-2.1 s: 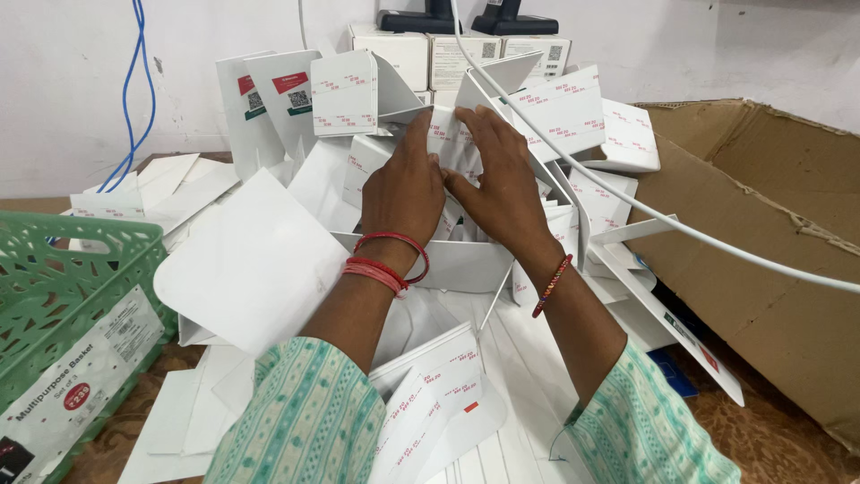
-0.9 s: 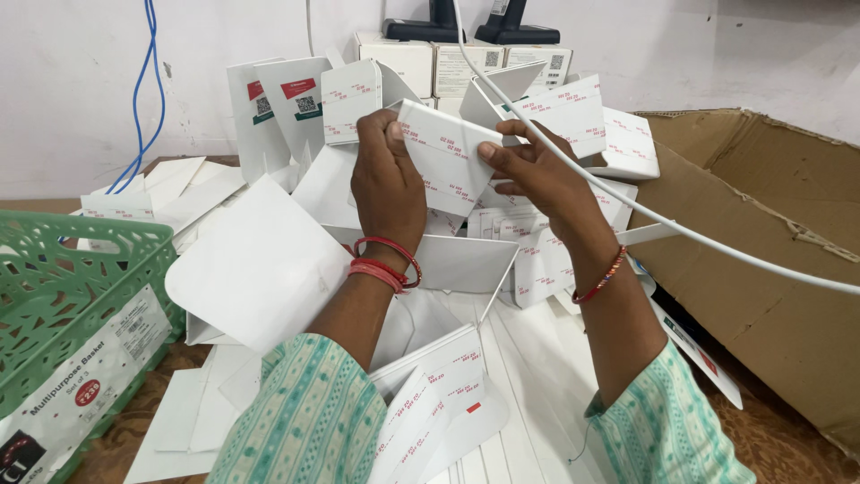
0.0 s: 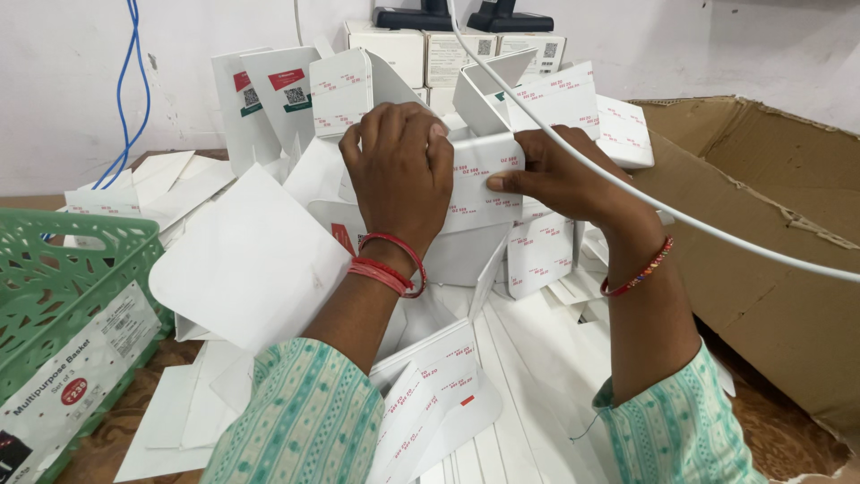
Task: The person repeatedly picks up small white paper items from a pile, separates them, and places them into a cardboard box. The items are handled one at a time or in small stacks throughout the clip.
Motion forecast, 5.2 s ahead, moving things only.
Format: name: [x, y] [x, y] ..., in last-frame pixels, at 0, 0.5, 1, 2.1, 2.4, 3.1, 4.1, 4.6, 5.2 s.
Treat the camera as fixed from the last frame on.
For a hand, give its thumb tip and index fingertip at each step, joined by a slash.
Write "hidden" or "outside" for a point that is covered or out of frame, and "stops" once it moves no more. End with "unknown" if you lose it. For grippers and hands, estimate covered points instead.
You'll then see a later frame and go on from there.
white folded QR card stand: [477, 181] [464, 166] [279, 84] [134, 79] [345, 156] [373, 205] [356, 205] [304, 184] [313, 196]
white folded QR card stand: hidden hidden hidden [386, 143] [511, 57] [359, 107] [376, 112] hidden hidden
white folded QR card stand: [464, 258] [464, 258] [464, 258] [464, 258] [464, 258] [464, 258] [464, 258] [464, 258] [433, 140]
left hand: [438, 133]/[436, 134] [426, 112]/[425, 91] [365, 125]/[313, 93] [97, 108]/[110, 84] [310, 161]/[322, 127] [340, 185]/[352, 170] [311, 159]/[341, 152] [253, 156]/[269, 140] [265, 156]/[300, 136]
right hand: [494, 184]/[517, 172] [486, 180]/[493, 151] [388, 183]/[361, 180] [451, 148]/[444, 143] [530, 94]/[540, 51] [442, 141]/[409, 113] [426, 149]/[416, 141] [452, 225]/[458, 209] [508, 131]/[494, 146]

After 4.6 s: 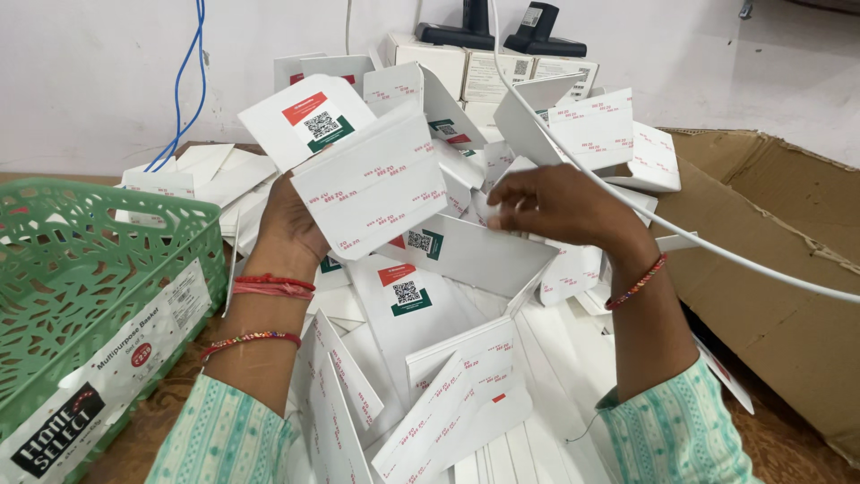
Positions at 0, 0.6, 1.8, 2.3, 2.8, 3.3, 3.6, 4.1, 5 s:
white folded QR card stand: [360, 175] [368, 186] [391, 202] [420, 178] [332, 130] [320, 106] [331, 127] [406, 192] [436, 200]
white folded QR card stand: [477, 255] [481, 147] hidden hidden hidden hidden hidden hidden hidden
white folded QR card stand: [427, 327] [427, 327] [427, 327] [427, 327] [427, 327] [421, 190] [500, 135] [590, 88] hidden
white folded QR card stand: hidden hidden hidden hidden hidden [486, 283] [496, 308] stops
left hand: [322, 145]/[333, 133] [333, 146]/[360, 132] [362, 168]/[361, 153] [395, 180]/[392, 161] [304, 149]/[313, 142] [289, 129]/[305, 119] [298, 140]/[315, 134] [371, 179]/[378, 171] [402, 173]/[420, 176]
right hand: [493, 222]/[498, 209] [549, 143]/[534, 155] [479, 162]/[452, 151] [448, 192]/[454, 156] [373, 391]/[401, 374] [473, 176]/[471, 187] [591, 121]/[579, 122] [670, 89]/[647, 79] [500, 176]/[452, 161]

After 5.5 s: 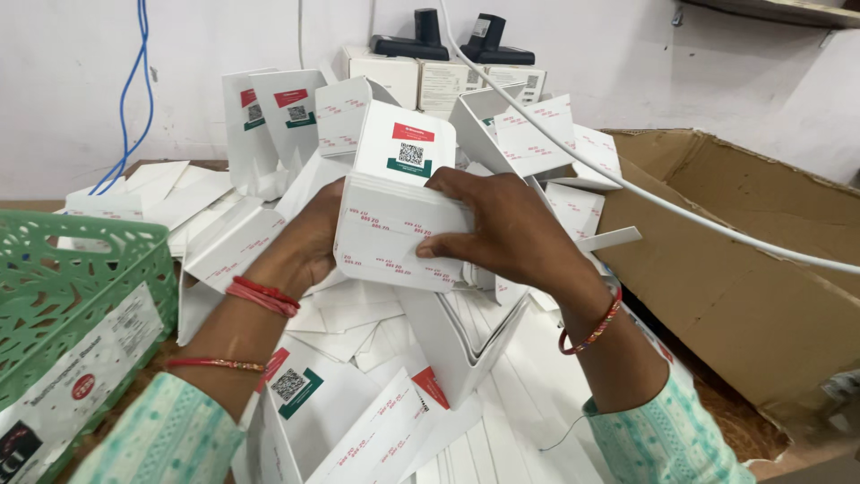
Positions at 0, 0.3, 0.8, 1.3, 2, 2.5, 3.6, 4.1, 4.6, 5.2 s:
white folded QR card stand: [403, 208] [575, 118] outside [785, 273] hidden hidden hidden hidden hidden hidden
white folded QR card stand: [383, 437] [383, 437] hidden hidden hidden hidden [349, 401] [334, 356] [459, 140] [361, 167]
left hand: [387, 190]/[402, 183] [475, 148]/[488, 175] outside outside outside [676, 300]/[682, 273] [362, 313]/[347, 333] [355, 236]/[340, 263] [291, 127]/[280, 109] [333, 175]/[352, 172]
right hand: [427, 253]/[430, 193] [617, 164]/[633, 122] [856, 228]/outside outside [831, 311]/[798, 291] [711, 212]/[715, 177] [368, 322]/[361, 244] [363, 306]/[356, 282] [528, 134]/[521, 106] [455, 230]/[474, 240]

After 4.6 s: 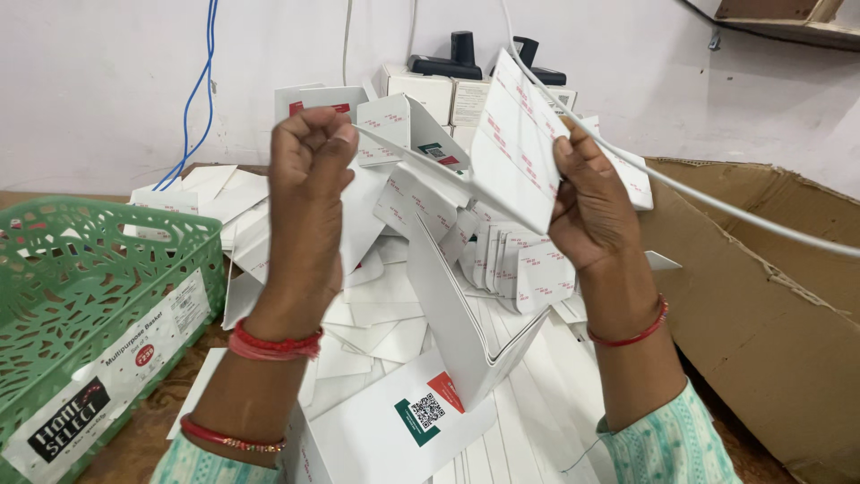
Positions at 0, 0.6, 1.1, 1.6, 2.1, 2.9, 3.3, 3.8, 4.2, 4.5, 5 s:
white folded QR card stand: [470, 323] [470, 323] [470, 323] [446, 337] [441, 354] [481, 249] [580, 149] [466, 181] hidden hidden hidden
white folded QR card stand: hidden hidden hidden hidden hidden [436, 360] [436, 360] [436, 360] [436, 360] [436, 360] [443, 314]
white folded QR card stand: [497, 145] [404, 168] [410, 162] [407, 163] [404, 162] [388, 157] [388, 162] [444, 237] [420, 203] [377, 170] [398, 176]
left hand: [351, 129]/[340, 113] [378, 175]/[394, 174] [378, 163]/[394, 161] [374, 163]/[393, 160] [374, 162]/[391, 160] [359, 162]/[375, 161] [365, 165]/[381, 164] [417, 198]/[431, 200] [390, 194]/[400, 187] [346, 171]/[357, 167] [362, 173]/[373, 172]
right hand: [560, 144]/[555, 119] [486, 232]/[504, 243] [436, 311]/[474, 320] [479, 340]/[465, 302] [489, 356]/[463, 332] [504, 207]/[508, 214] [674, 122]/[653, 140] [554, 166]/[529, 182] [518, 165]/[510, 152] [498, 353]/[465, 329] [467, 345]/[475, 318]

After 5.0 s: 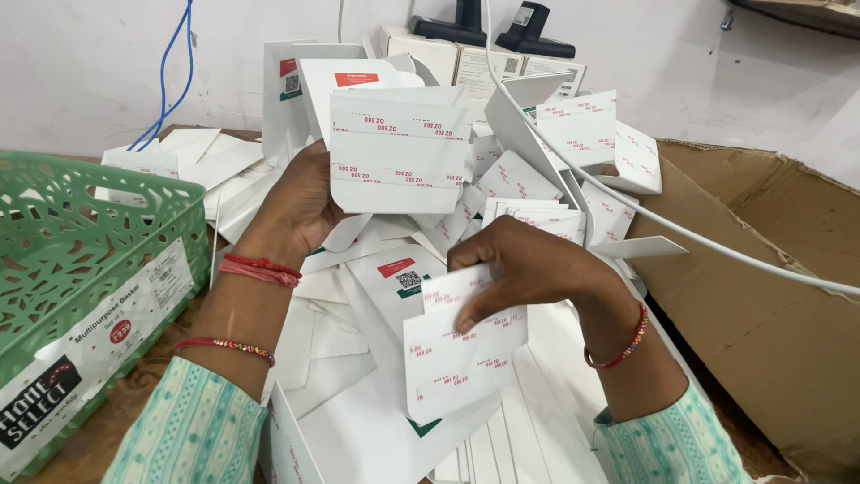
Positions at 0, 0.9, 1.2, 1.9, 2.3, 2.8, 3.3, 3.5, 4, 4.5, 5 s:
white folded QR card stand: [443, 296] [520, 214] [595, 153] [452, 182] hidden hidden hidden hidden hidden hidden hidden
white folded QR card stand: [457, 366] [457, 366] [457, 366] [457, 366] [457, 366] [429, 352] [460, 248] [454, 220] [368, 274] [459, 157] [363, 186]
white folded QR card stand: [396, 145] [386, 119] [397, 146] [448, 209] [348, 118] [382, 140] [371, 201] [338, 228] [376, 338] [347, 244] [341, 288]
left hand: [357, 139]/[369, 139] [351, 128]/[374, 129] [357, 138]/[376, 137] [417, 184]/[430, 177] [315, 123]/[333, 114] [351, 137]/[364, 129] [358, 209]/[366, 197] [334, 240]/[341, 225] [366, 281]/[372, 273] [322, 239]/[342, 238] [285, 222]/[332, 232]
right hand: [469, 329]/[477, 301] [569, 136]/[551, 151] [708, 102]/[661, 126] [562, 165]/[488, 134] [444, 249]/[445, 243] [427, 270]/[428, 262] [508, 167]/[505, 163] [516, 146]/[514, 142] [420, 174]/[413, 170] [558, 93]/[547, 101] [469, 153]/[461, 146]

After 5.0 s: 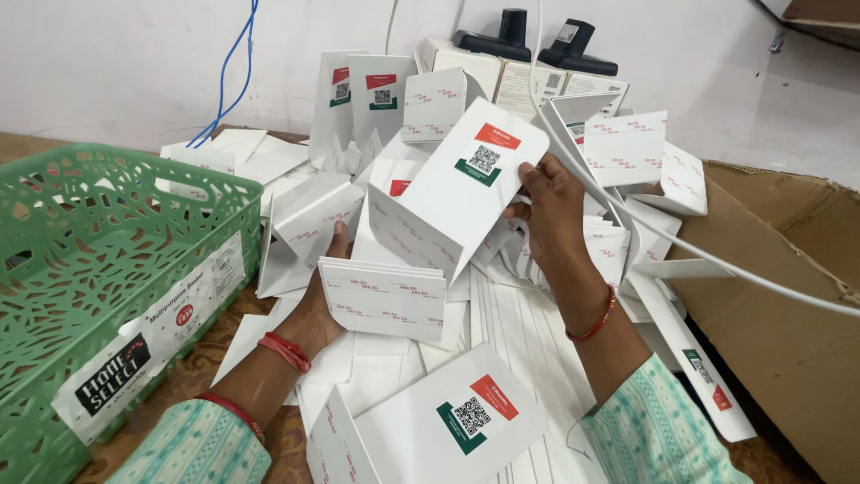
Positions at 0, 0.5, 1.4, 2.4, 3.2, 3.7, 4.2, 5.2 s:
white folded QR card stand: [457, 195] [408, 236] hidden hidden hidden hidden hidden hidden
white folded QR card stand: [387, 289] [396, 275] [359, 241] [383, 262] [371, 251] [430, 237] [452, 250] [428, 251]
white folded QR card stand: [433, 428] [433, 428] [361, 418] [403, 221] hidden hidden hidden hidden
white folded QR card stand: [611, 148] [611, 148] [611, 148] [611, 148] hidden hidden [628, 151] [570, 135]
left hand: [342, 222]/[380, 234] [383, 245]/[395, 241] [324, 214]/[332, 219] [342, 225]/[355, 231] [359, 233]/[372, 222] [419, 259]/[427, 253] [433, 264]/[438, 260] [412, 262]/[424, 263]
right hand: [521, 166]/[512, 159] [455, 213]/[465, 181] [401, 393]/[436, 384] [391, 289]/[388, 281] [391, 263]/[390, 255] [493, 192]/[500, 168] [546, 141]/[559, 134] [557, 180]/[564, 173]

